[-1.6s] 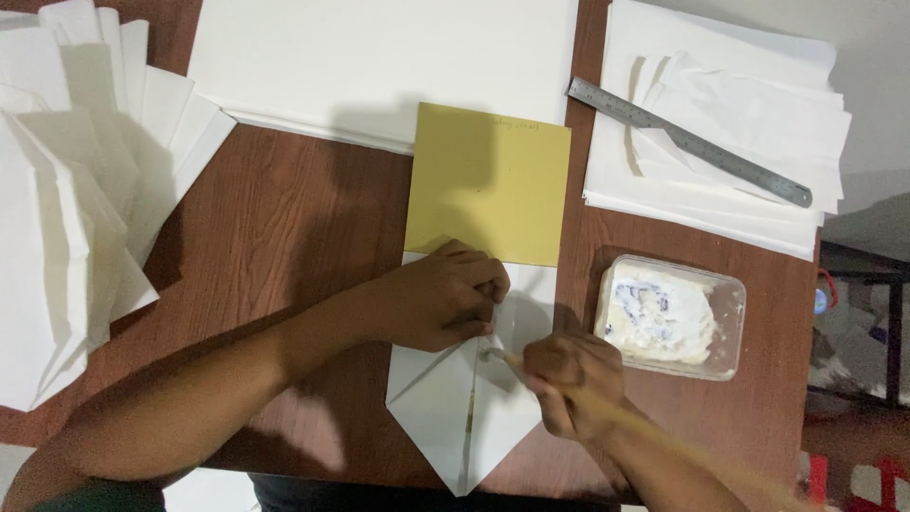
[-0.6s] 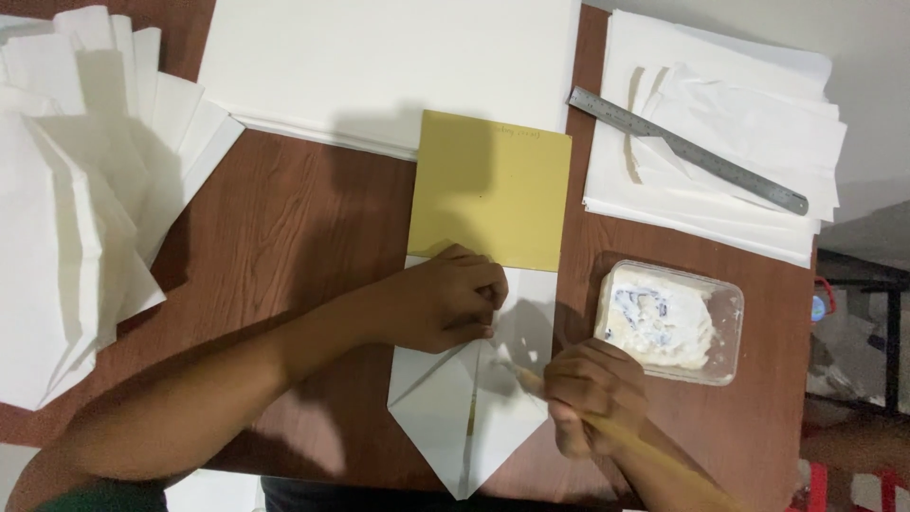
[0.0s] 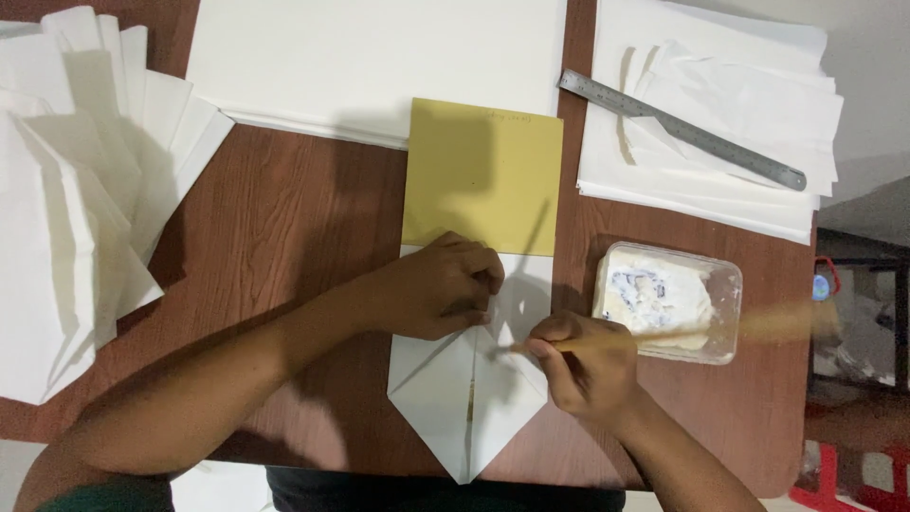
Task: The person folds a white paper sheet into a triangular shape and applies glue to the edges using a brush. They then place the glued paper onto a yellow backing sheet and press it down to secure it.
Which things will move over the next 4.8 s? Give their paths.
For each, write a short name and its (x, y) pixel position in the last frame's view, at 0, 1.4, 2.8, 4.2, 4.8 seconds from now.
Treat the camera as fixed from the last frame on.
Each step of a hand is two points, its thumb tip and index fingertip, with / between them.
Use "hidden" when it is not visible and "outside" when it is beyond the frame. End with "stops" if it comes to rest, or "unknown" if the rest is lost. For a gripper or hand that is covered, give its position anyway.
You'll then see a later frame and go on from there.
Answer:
folded white paper bag with yellow card insert: (515, 284) (515, 284) (479, 306) (471, 293) (471, 293)
wooden glue brush: (668, 333) (680, 337) (684, 307) stops
left hand: (487, 321)/(475, 319) (656, 283)/(661, 295) (449, 374)/(430, 370) (439, 367)/(428, 361) (449, 386)/(431, 367)
right hand: (535, 338)/(528, 344) (766, 389)/(764, 386) (509, 384)/(508, 362) (521, 361)/(507, 363) (481, 390)/(502, 367)

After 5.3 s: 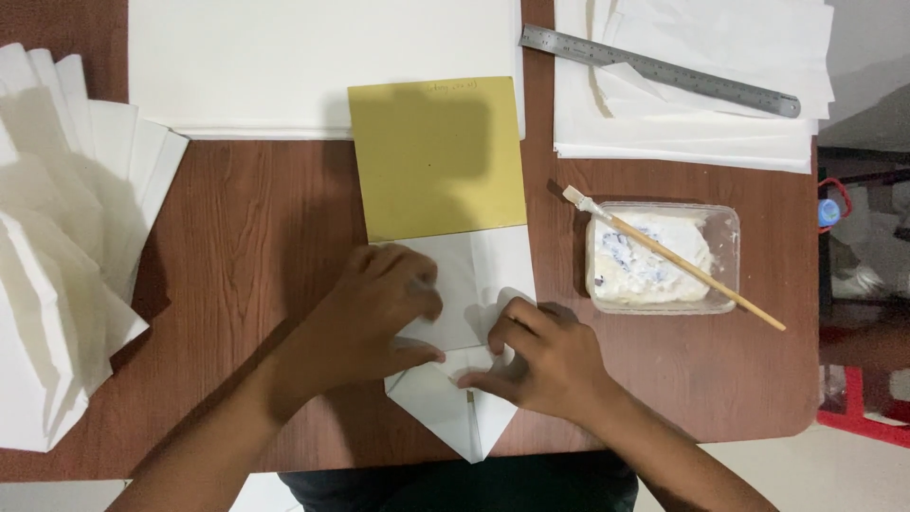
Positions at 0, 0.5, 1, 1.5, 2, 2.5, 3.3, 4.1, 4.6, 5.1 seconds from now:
folded white paper bag with yellow card insert: (458, 277) (465, 268) (464, 270) (463, 274) (463, 273) (460, 286) (446, 319) (417, 413) (432, 352) (421, 243)
left hand: (438, 365)/(428, 323) (438, 360)/(447, 332) (438, 365)/(447, 303) (437, 367)/(450, 293) (434, 369)/(449, 288) (430, 370)/(448, 285) (454, 466)/(391, 412) outside outside/(398, 493) (419, 420)/(439, 363)
right hand: (453, 381)/(501, 351) (481, 351)/(505, 346) (466, 378)/(498, 337) (490, 343)/(507, 341) (469, 442)/(450, 371) (519, 437)/(513, 373) (505, 460)/(511, 421) (584, 479)/(559, 416) (596, 510)/(531, 431) (492, 359)/(512, 310)

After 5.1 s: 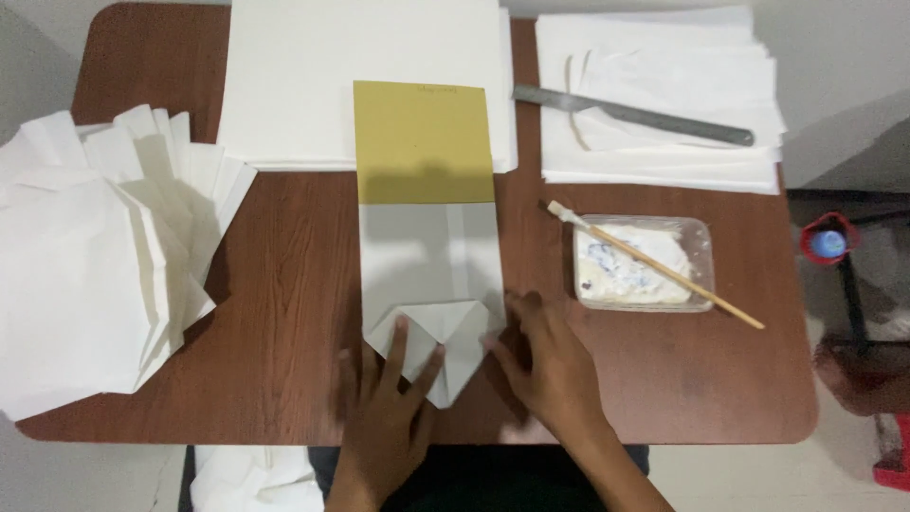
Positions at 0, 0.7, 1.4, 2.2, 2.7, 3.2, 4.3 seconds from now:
wooden glue brush: (655, 265) (655, 265) (655, 263) (787, 311) (836, 288) (808, 322) (819, 331)
clear plastic glue tub: (643, 263) (643, 263) (643, 263) (636, 272) (616, 298) (604, 302) (603, 305)
left hand: (426, 403)/(443, 346) (466, 408)/(452, 345) (569, 363)/(567, 341) (615, 323)/(602, 226) (604, 346)/(577, 246) (598, 355)/(574, 247) (596, 356)/(576, 246)
right hand: (488, 343)/(504, 299) (477, 462)/(462, 389) (652, 268)/(641, 244) (738, 266)/(729, 252) (793, 251)/(752, 279) (720, 272)/(706, 285) (737, 267)/(697, 273)

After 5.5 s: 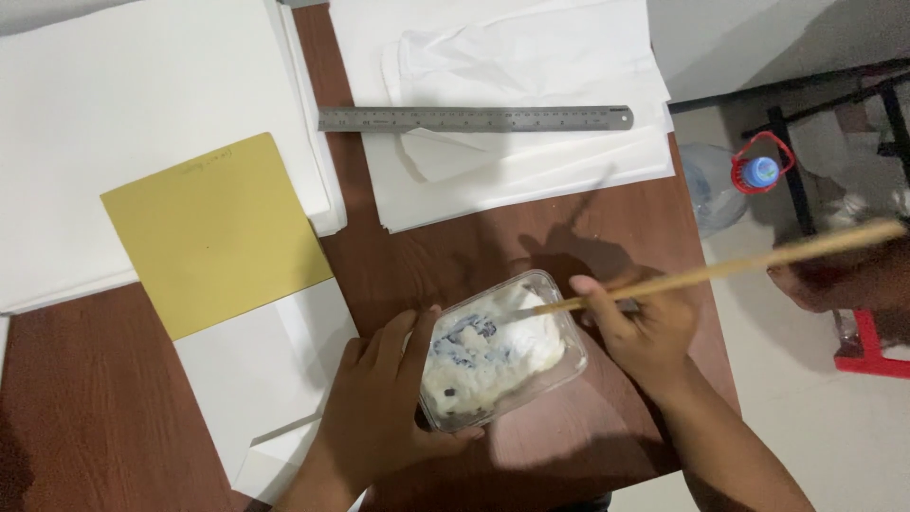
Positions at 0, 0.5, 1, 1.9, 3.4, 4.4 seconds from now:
wooden glue brush: (697, 274) (712, 356) (715, 352) (656, 335) outside outside
clear plastic glue tub: (498, 351) (497, 349) (486, 320) stops
left hand: (480, 437)/(430, 311) (480, 436)/(432, 310) (501, 421)/(415, 301) outside/(275, 481) outside/(271, 487) outside/(266, 488)
right hand: (577, 282)/(590, 304) (621, 322)/(654, 357) (697, 356)/(642, 329) (712, 355)/(702, 347) outside outside

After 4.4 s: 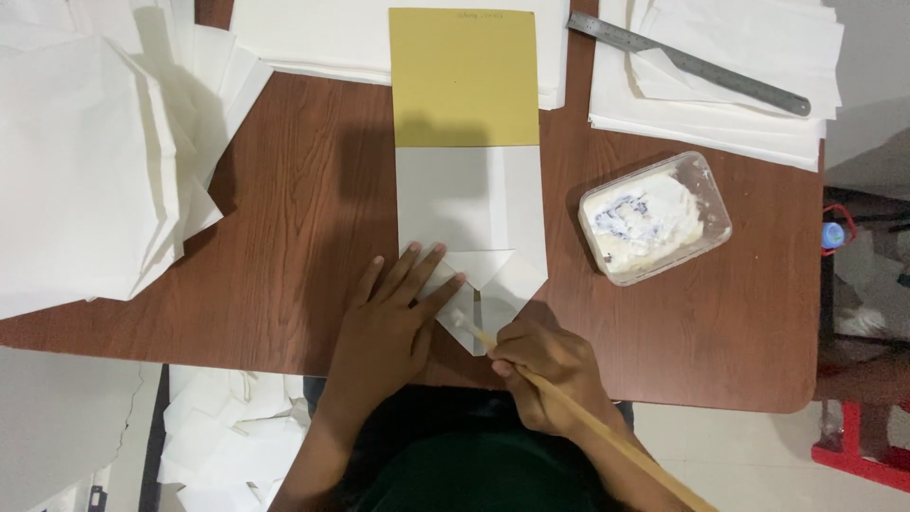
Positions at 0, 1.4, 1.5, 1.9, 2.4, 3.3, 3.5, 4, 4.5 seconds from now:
wooden glue brush: (583, 415) (667, 330) (660, 333) (661, 397) (585, 417) (619, 403) (605, 411) (600, 412) (601, 400)
right hand: (499, 360)/(496, 360) (573, 329)/(565, 342) (568, 319)/(565, 331) (602, 362)/(589, 363) (557, 394)/(547, 383) (549, 363)/(535, 366) (520, 360)/(523, 367) (517, 359)/(520, 365) (542, 363)/(536, 358)

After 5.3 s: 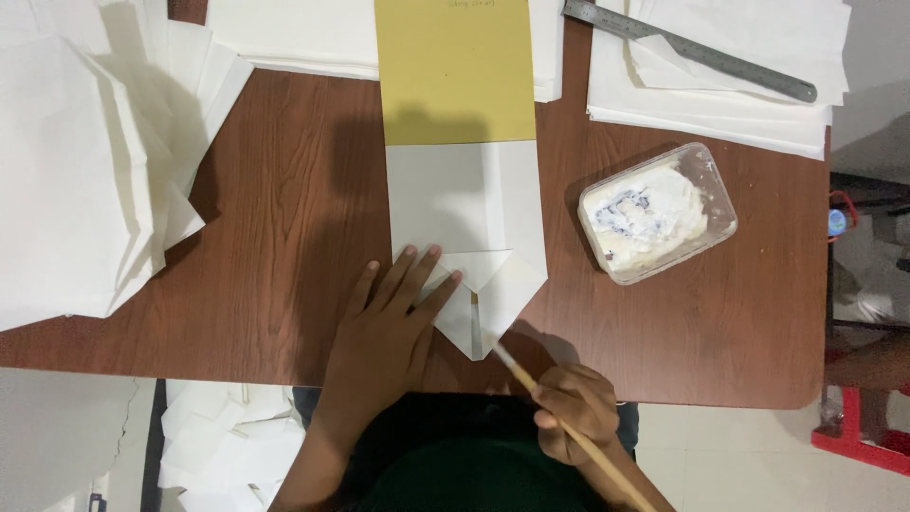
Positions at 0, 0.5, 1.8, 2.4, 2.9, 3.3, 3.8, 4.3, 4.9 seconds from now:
wooden glue brush: (569, 427) (588, 425) (642, 422) (590, 421) (602, 444) (680, 362) (689, 346) (689, 259) (685, 230)
left hand: (428, 316)/(459, 274) (429, 317)/(459, 273) (405, 318)/(446, 266) (413, 325)/(447, 270) (416, 319)/(447, 271) (427, 328)/(456, 278) (585, 337)/(602, 325) (574, 207)/(608, 209) (618, 188)/(624, 194)
right hand: (536, 411)/(533, 395) (544, 405)/(538, 392) (542, 379)/(534, 378) (542, 379)/(539, 388) (526, 385)/(520, 393) (604, 344)/(586, 355) (623, 333)/(610, 341) (742, 296)/(738, 293) (745, 269)/(745, 268)

